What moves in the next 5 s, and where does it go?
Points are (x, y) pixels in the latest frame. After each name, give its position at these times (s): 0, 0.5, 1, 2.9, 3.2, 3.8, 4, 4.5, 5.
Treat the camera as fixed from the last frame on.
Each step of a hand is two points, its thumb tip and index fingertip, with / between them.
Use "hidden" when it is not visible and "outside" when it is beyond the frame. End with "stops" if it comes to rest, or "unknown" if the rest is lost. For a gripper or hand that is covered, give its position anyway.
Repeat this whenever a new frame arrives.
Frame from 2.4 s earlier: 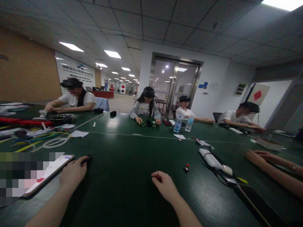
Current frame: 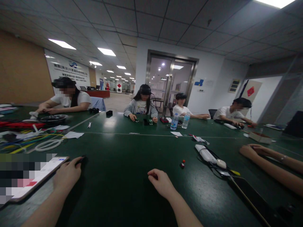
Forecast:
small black electronic device: (79, 161) (79, 161) (79, 161) hidden (128, 172) (135, 182) stops
right hand: (150, 178)/(147, 174) (150, 178)/(147, 175) (150, 178)/(147, 175) (150, 178)/(147, 175) (144, 183)/(143, 170) (162, 161)/(162, 159) (163, 161)/(164, 157) stops

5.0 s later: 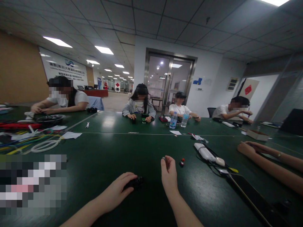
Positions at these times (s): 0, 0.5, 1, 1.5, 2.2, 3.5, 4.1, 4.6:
small black electronic device: (134, 182) (135, 182) (135, 182) (135, 182) (135, 182) (132, 183) (135, 183) (81, 162)
small USB drive with metal plug: (166, 160) (166, 160) (166, 159) (165, 160) (164, 160) (141, 182) (142, 183) hidden
left hand: (131, 189)/(138, 177) (132, 188)/(138, 177) (132, 189)/(138, 177) (132, 189)/(138, 177) (131, 188)/(138, 177) (132, 189)/(137, 178) (132, 189)/(140, 185) (77, 163)/(78, 159)
right hand: (163, 159)/(164, 157) (164, 159)/(164, 156) (164, 159)/(165, 156) (162, 159)/(163, 157) (162, 159)/(163, 156) (139, 187)/(136, 182) (139, 191)/(135, 183) (148, 178)/(145, 173)

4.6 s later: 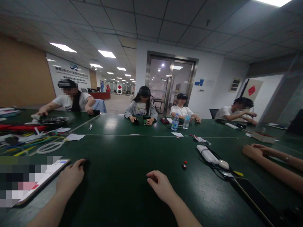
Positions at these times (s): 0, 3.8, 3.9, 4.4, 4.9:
small black electronic device: (83, 164) hidden (78, 163) (136, 188) (135, 188)
right hand: (149, 180)/(147, 176) (149, 183)/(145, 179) (149, 183)/(145, 179) (142, 195)/(139, 182) (142, 192)/(139, 183)

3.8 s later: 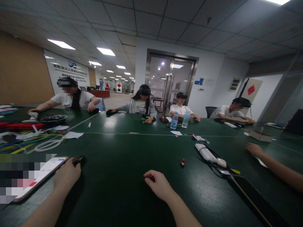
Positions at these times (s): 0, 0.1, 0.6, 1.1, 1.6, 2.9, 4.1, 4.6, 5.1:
small black electronic device: hidden (77, 161) (135, 185) (134, 185) (134, 183) stops
small USB drive with metal plug: hidden hidden (144, 183) (143, 184) (148, 169) (165, 159) stops
right hand: (147, 180)/(144, 176) (147, 180)/(143, 176) (140, 192)/(138, 180) (140, 189)/(138, 181) (147, 173)/(145, 169) (164, 159)/(164, 156) stops

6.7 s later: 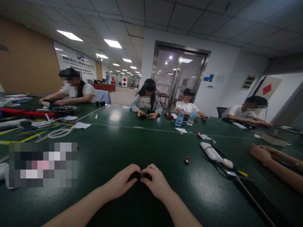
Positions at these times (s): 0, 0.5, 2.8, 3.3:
small black electronic device: (135, 176) (115, 153) hidden hidden
left hand: (136, 181)/(143, 175) (112, 158)/(118, 154) unknown
right hand: (143, 180)/(139, 175) (153, 168)/(151, 164) (152, 171)/(149, 167) (152, 170)/(149, 167)

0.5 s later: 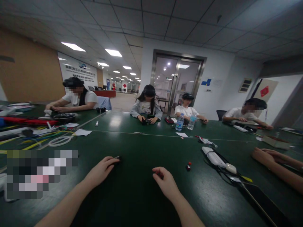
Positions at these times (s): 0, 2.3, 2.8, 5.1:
right hand: (155, 176)/(152, 171) (154, 178)/(150, 175) (153, 178)/(150, 175) (161, 168)/(158, 166)

